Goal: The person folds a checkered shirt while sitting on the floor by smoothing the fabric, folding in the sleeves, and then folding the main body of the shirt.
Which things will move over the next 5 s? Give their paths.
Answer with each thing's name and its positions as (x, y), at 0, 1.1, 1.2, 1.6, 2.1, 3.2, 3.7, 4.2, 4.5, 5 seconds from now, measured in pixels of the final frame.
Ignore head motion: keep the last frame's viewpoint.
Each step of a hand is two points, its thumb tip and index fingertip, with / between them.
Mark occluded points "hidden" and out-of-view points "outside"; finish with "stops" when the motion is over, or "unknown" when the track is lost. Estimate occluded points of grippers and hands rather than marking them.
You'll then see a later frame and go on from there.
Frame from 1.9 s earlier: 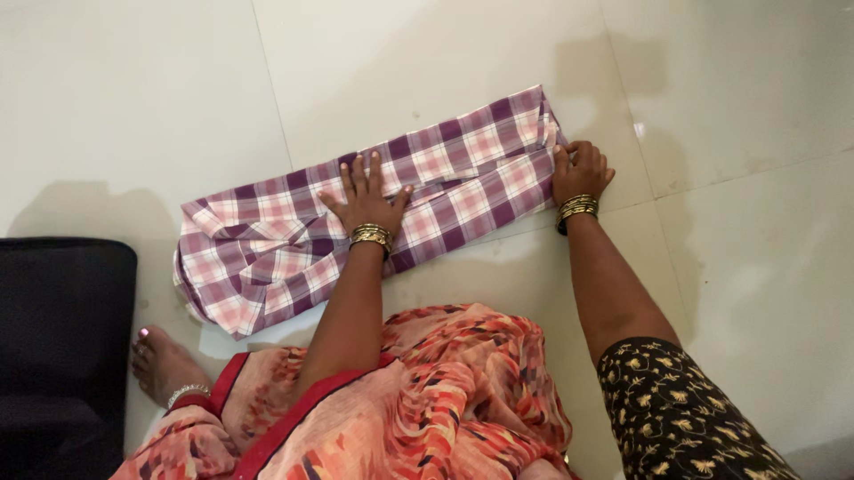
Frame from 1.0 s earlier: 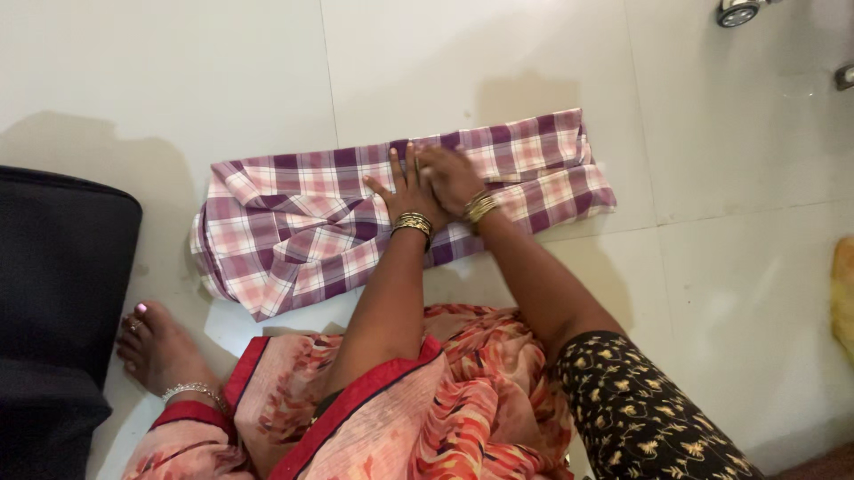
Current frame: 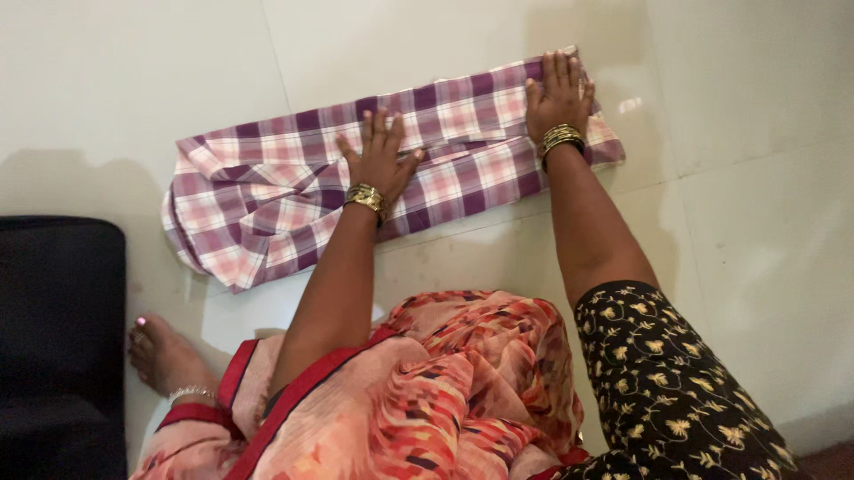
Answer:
purple and white checkered shirt: (390, 167) (385, 168) (385, 167) (389, 171) (381, 166) (397, 195) stops
left hand: (424, 153)/(395, 111) (343, 211)/(313, 178) (342, 213)/(312, 180) (337, 211)/(308, 177) (321, 205)/(298, 166) (337, 325)/(320, 319) (311, 351)/(293, 346) (323, 338)/(306, 334) (337, 331)/(320, 326) (357, 357)/(345, 348)
right hand: (532, 80)/(549, 50) (392, 219)/(384, 178) (438, 192)/(444, 152) (524, 156)/(560, 123) (535, 165)/(544, 139) (545, 301)/(577, 244) (549, 322)/(585, 263) (548, 318)/(582, 259) (543, 306)/(577, 251) (540, 311)/(567, 259)

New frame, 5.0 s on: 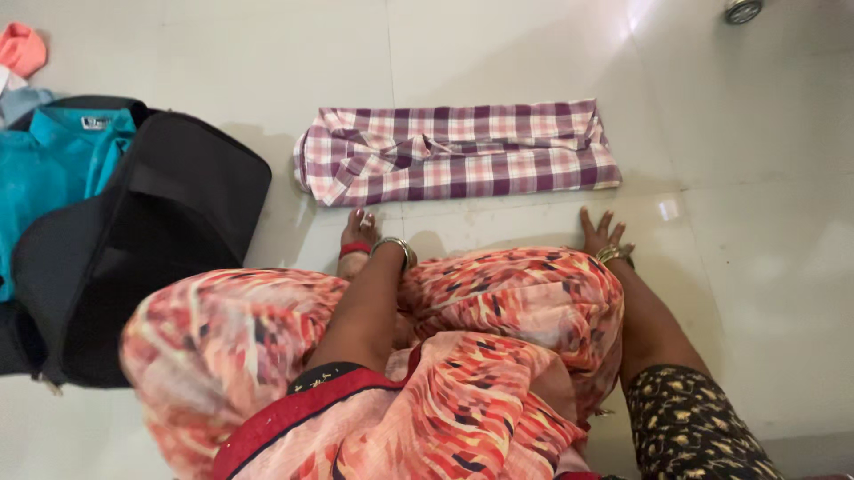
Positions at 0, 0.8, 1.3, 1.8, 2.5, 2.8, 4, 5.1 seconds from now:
purple and white checkered shirt: (454, 151) (454, 151) (454, 151) (454, 151) (462, 153) (463, 150) (460, 155) (456, 178)
left hand: (405, 246)/(396, 245) (438, 306)/(434, 303) (448, 266)/(444, 264) (423, 202)/(427, 159) (423, 151)/(412, 138) (425, 168)/(416, 122) (434, 159)/(423, 151) (454, 178)/(443, 170)
right hand: (559, 248)/(584, 207) (560, 330)/(573, 302) (593, 308)/(590, 293) (455, 216)/(456, 181) (549, 133)/(561, 127) (503, 130)/(507, 105) (629, 166)/(635, 164) (672, 244)/(675, 240)

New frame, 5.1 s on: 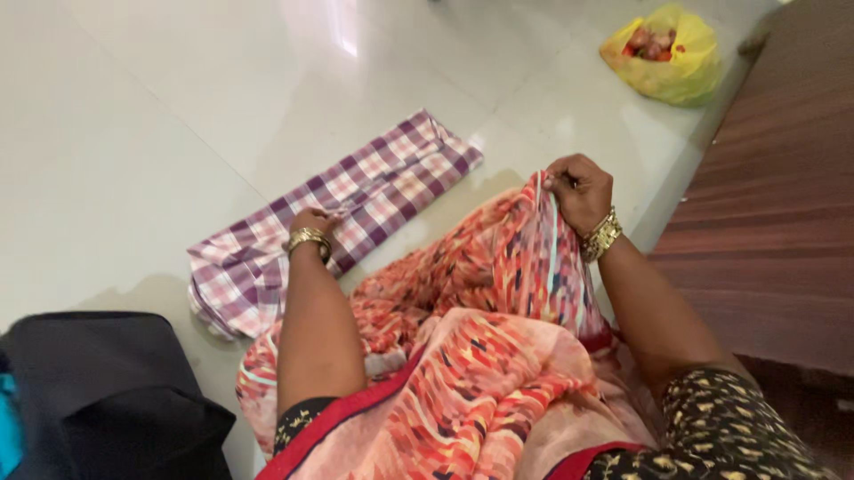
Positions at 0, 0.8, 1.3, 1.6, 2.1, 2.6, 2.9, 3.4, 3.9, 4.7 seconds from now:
purple and white checkered shirt: (336, 216) (350, 234) (330, 219) (325, 217) (329, 216) (328, 218) (327, 215) (326, 215) (324, 213) (330, 208)
left hand: (339, 218)/(322, 216) (315, 250)/(303, 246) (298, 233)/(284, 228) (307, 234)/(291, 221) (304, 230)/(295, 222) (300, 225)/(296, 214) (293, 230)/(288, 219) (285, 212)/(281, 210) (282, 206)/(273, 203) (310, 188)/(296, 181)
right hand: (549, 183)/(550, 179) (413, 192)/(412, 187) (462, 135)/(463, 125) (446, 135)/(445, 124) (446, 139)/(445, 125) (448, 143)/(447, 133) (457, 133)/(454, 126) (444, 133)/(445, 118) (441, 128)/(447, 119) (437, 123)/(443, 115)

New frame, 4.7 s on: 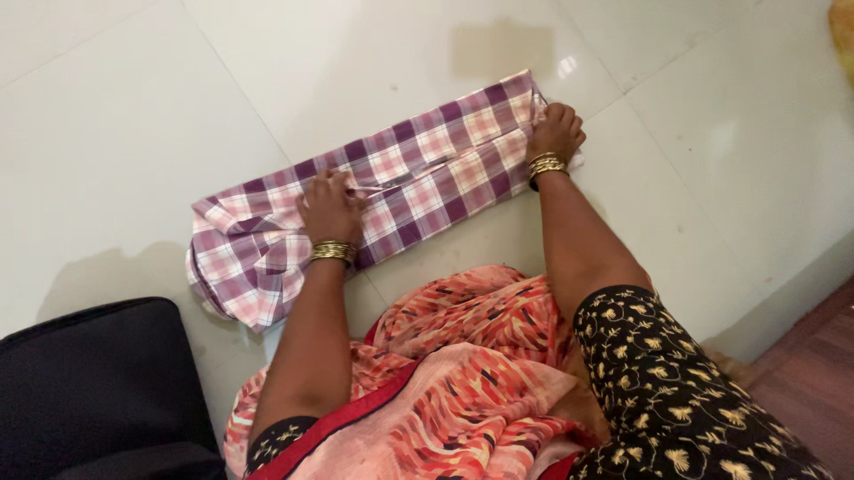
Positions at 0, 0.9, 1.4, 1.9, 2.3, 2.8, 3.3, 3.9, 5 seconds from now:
purple and white checkered shirt: (380, 195) (399, 185) (394, 189) (374, 191) (373, 192) (370, 189) (375, 184) stops
left hand: (355, 197)/(341, 184) (275, 201)/(239, 177) (320, 257)/(296, 213) (383, 219)/(363, 181) (382, 218)/(364, 179) stops
right hand: (529, 122)/(540, 112) (426, 179)/(437, 132) (430, 179)/(439, 133) (417, 181)/(427, 135) (460, 155)/(466, 117) (538, 126)/(532, 105) (542, 122)/(546, 120) (559, 94)/(559, 93) (504, 99)/(502, 83)

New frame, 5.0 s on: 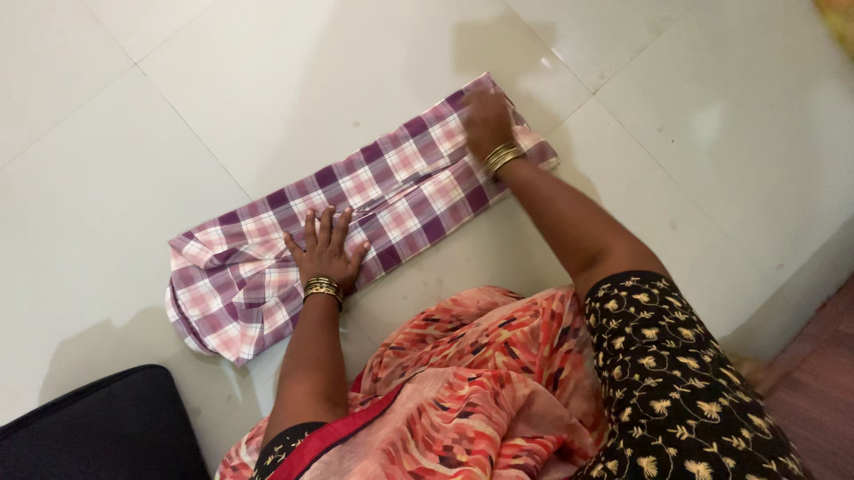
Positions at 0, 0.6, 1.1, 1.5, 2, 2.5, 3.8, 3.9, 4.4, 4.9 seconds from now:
left hand: (368, 244)/(348, 211) (367, 246)/(347, 211) (366, 243)/(339, 208) (254, 237)/(215, 230) (366, 204)/(333, 179) (363, 202)/(329, 178) unknown
right hand: (469, 117)/(463, 103) (458, 127)/(475, 90) (384, 222)/(381, 173) (387, 223)/(384, 176) (378, 218)/(377, 171) (362, 179)/(367, 146) (458, 96)/(475, 71) (436, 102)/(453, 76) (389, 195)/(393, 150) (441, 157)/(453, 115)

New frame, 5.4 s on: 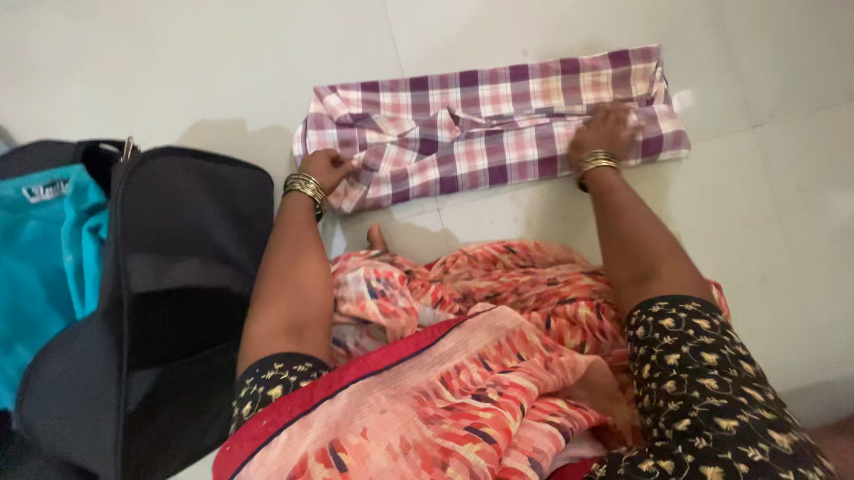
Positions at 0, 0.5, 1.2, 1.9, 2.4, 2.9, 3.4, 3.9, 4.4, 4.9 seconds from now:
purple and white checkered shirt: (487, 128) (486, 130) (482, 128) (479, 140) (470, 139) (421, 147) (412, 144) (400, 151) (397, 147) (404, 147)
left hand: (358, 168)/(345, 163) (363, 184)/(354, 174) (348, 184)/(337, 174) (345, 194)/(333, 182) (343, 198)/(329, 191) (345, 196)/(333, 186) (370, 141)/(354, 129) (490, 110)/(457, 76) (481, 106)/(446, 69) (471, 105)/(417, 66)
right hand: (578, 123)/(598, 99) (460, 200)/(447, 163) (600, 181)/(619, 127) (644, 129)/(687, 123) (625, 102)/(662, 88) (523, 107)/(545, 80) (469, 166)/(495, 117) (468, 170)/(494, 114) (479, 107)/(503, 67) (483, 99)/(517, 61)

